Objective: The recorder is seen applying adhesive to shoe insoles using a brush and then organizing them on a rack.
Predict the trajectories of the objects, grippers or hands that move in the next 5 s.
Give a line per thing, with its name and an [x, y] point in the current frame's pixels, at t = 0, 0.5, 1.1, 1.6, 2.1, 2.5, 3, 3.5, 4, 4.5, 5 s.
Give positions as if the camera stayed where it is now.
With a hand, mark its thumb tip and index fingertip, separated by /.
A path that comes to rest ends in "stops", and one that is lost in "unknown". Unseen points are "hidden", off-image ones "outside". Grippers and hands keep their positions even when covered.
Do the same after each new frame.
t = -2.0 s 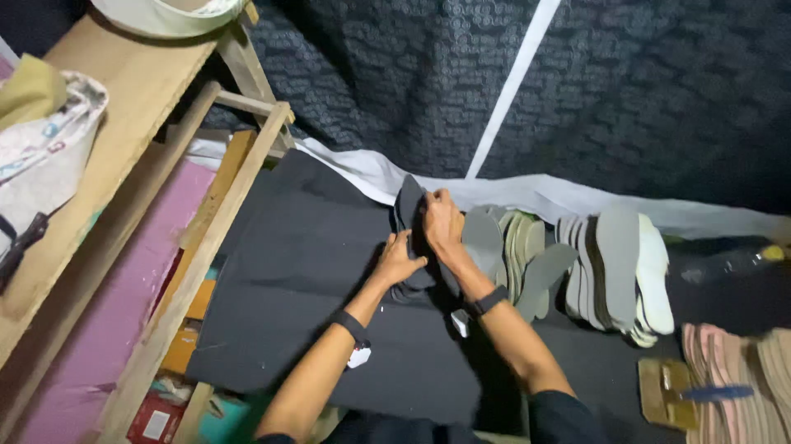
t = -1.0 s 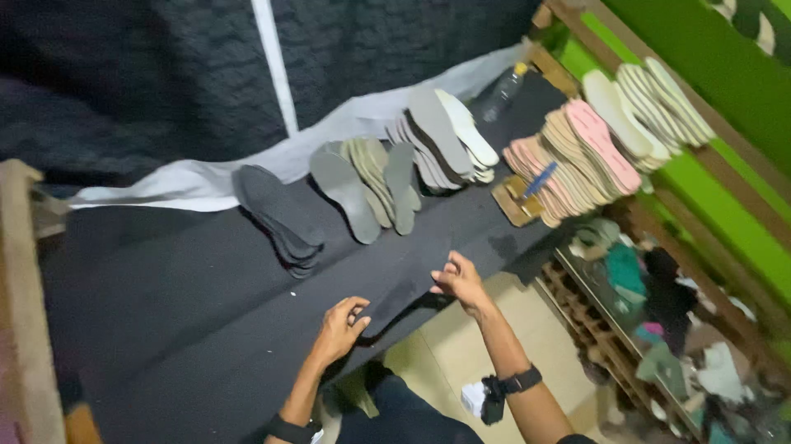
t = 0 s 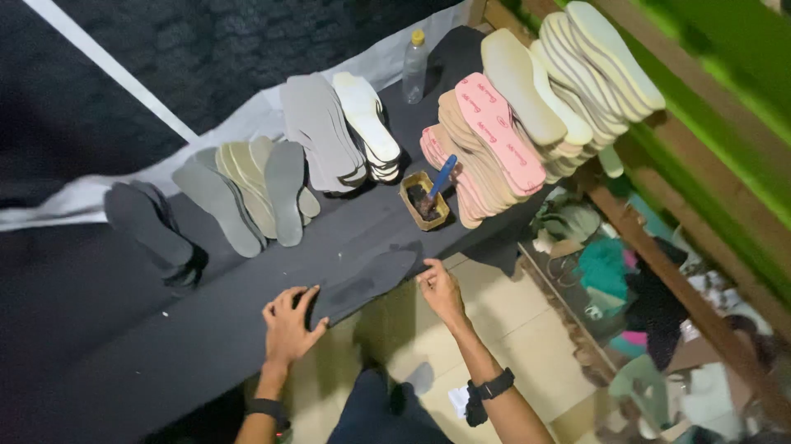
black insole: [365, 284] [363, 283] [363, 278] [358, 277] [348, 280] stops
blue-handled glue brush: [439, 184] [440, 183] [436, 175] [430, 182] [368, 256] [407, 241] [375, 261] [365, 259] [365, 257] [392, 240] [409, 225]
right hand: [421, 280]/[425, 262] [437, 197]/[454, 184] [433, 170]/[442, 169] [429, 178]/[436, 173] [366, 251]/[372, 244] [403, 235]/[414, 234] [374, 253]/[385, 253] [364, 253]/[372, 253] [365, 246]/[372, 247] [391, 230]/[404, 231] [403, 221]/[412, 222]

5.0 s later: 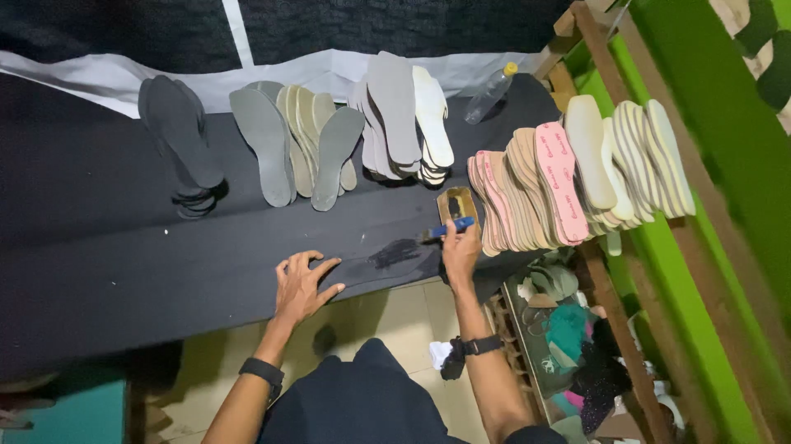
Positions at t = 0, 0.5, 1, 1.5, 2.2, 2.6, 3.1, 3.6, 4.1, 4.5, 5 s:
blue-handled glue brush: [447, 228] [430, 236] [425, 246] [421, 249] [402, 256] [422, 250] [443, 253] [453, 255] [436, 258] [407, 261] [409, 260]
right hand: [446, 222]/[452, 226] [434, 228]/[439, 233] [432, 238]/[437, 243] [429, 240]/[435, 245] [409, 249]/[414, 250] [429, 243]/[433, 246] [448, 244]/[454, 247] [450, 249]/[459, 252] [437, 253]/[442, 254] [407, 257]/[412, 255] [417, 255]/[421, 253]

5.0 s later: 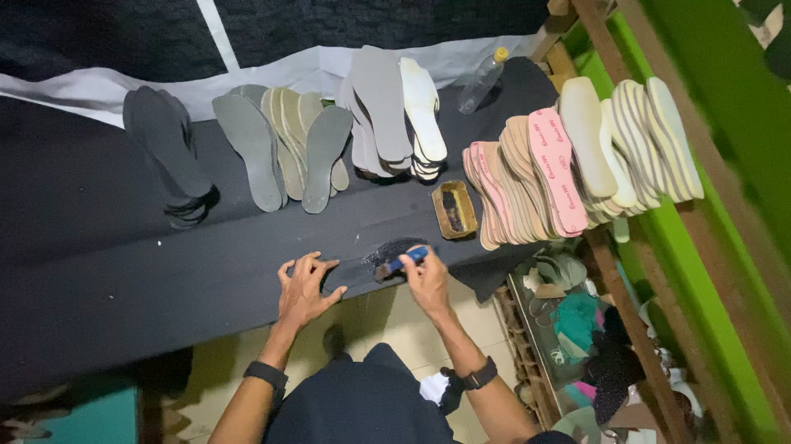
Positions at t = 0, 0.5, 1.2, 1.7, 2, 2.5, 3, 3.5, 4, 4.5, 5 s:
blue-handled glue brush: [403, 261] [423, 255] [404, 261] [440, 253] [439, 249] [437, 247] [448, 247] [452, 236] [453, 225] [494, 194] [485, 188]
right hand: [410, 256]/[415, 253] [429, 249]/[435, 248] [410, 257]/[414, 254] [446, 247]/[451, 246] [441, 243]/[445, 245] [440, 239]/[445, 240] [450, 241]/[455, 243] [456, 228]/[465, 233] [452, 218]/[459, 219] [488, 193]/[495, 191] [482, 185]/[487, 180]

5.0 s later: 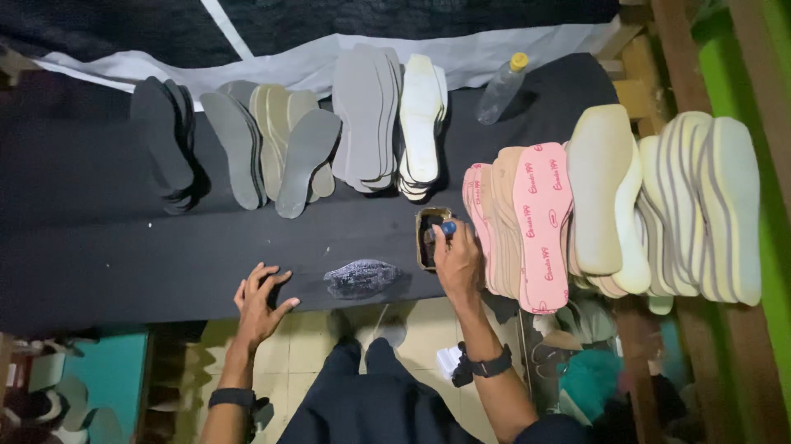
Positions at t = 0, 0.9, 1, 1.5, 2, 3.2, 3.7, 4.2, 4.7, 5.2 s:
black insole: [335, 282] [324, 288] [318, 292] [298, 294] [308, 290] [321, 297] stops
blue-handled glue brush: [441, 231] [347, 278] [314, 290] [327, 288] [335, 284] [306, 285] [309, 290] [306, 299] [312, 302] [318, 304]
left hand: [298, 304]/[287, 277] [271, 302]/[272, 285] [264, 308]/[268, 293] [252, 334]/[258, 298] [258, 326]/[266, 295] [266, 332]/[274, 302] stops
right hand: [437, 227]/[447, 222] [352, 271]/[359, 269] [315, 281]/[324, 278] [325, 278]/[339, 286] [334, 278]/[346, 282] [310, 275]/[324, 279] [316, 282]/[328, 286] [312, 292]/[323, 294] [316, 297]/[328, 299] [322, 300]/[333, 301]

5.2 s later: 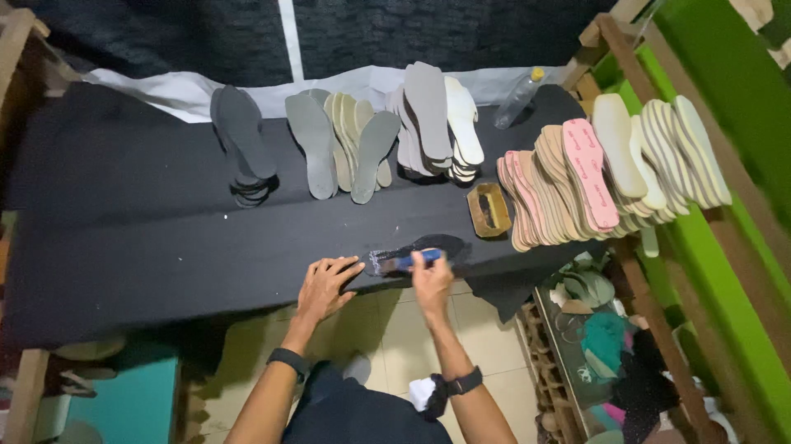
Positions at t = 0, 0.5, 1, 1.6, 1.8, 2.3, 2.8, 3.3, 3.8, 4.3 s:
black insole: [407, 257] [407, 257] [406, 257] [397, 255] [394, 253] [389, 253] [392, 255] [402, 252] [408, 253] [414, 255]
blue-handled glue brush: [412, 260] [430, 261] [440, 259] [397, 259] [412, 259] [422, 265] [468, 251] [441, 209] [387, 220] [384, 213]
left hand: [352, 298]/[363, 265] [353, 296]/[363, 265] [351, 297]/[363, 266] [345, 298]/[354, 265] [344, 297]/[352, 264] [337, 296]/[345, 265] [336, 295]/[344, 269] [345, 289]/[348, 265] [386, 305]/[390, 276] [389, 302]/[389, 286]
right hand: [417, 254]/[423, 258] [434, 254]/[439, 259] [447, 251]/[452, 256] [401, 252]/[406, 255] [418, 252]/[423, 259] [428, 261]/[436, 266] [474, 247]/[478, 247] [439, 212]/[441, 203] [386, 224]/[389, 219] [382, 212]/[385, 207]

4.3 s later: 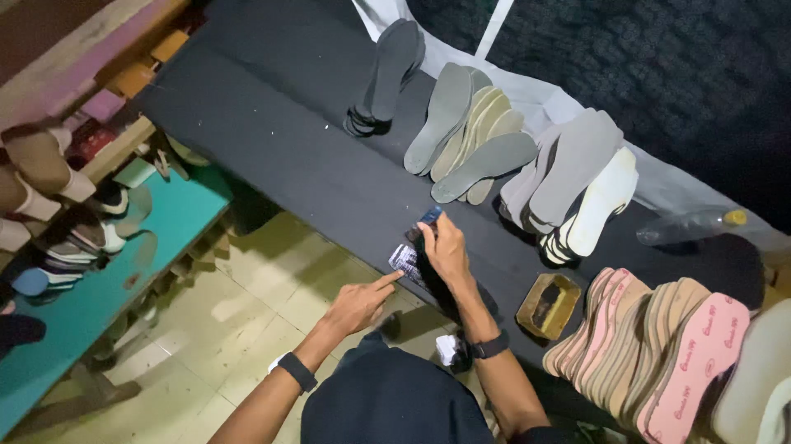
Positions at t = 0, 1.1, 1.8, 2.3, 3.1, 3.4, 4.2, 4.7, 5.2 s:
blue-handled glue brush: [424, 224] [418, 237] [411, 243] [410, 246] [425, 231] [426, 225] [437, 232] [451, 257] [504, 289]
left hand: [377, 307]/[387, 293] [384, 308]/[383, 302] [382, 309]/[383, 299] [385, 308]/[384, 301] [387, 308]/[384, 301] [387, 306]/[387, 299] [387, 298]/[384, 293] [385, 295]/[393, 274] [386, 293]/[385, 286]
right hand: [422, 222]/[429, 220] [416, 238]/[423, 236] [409, 244]/[418, 245] [409, 246]/[418, 246] [423, 229]/[432, 230] [423, 225]/[432, 224] [435, 231]/[444, 230] [448, 257]/[458, 258] [499, 287]/[509, 292]

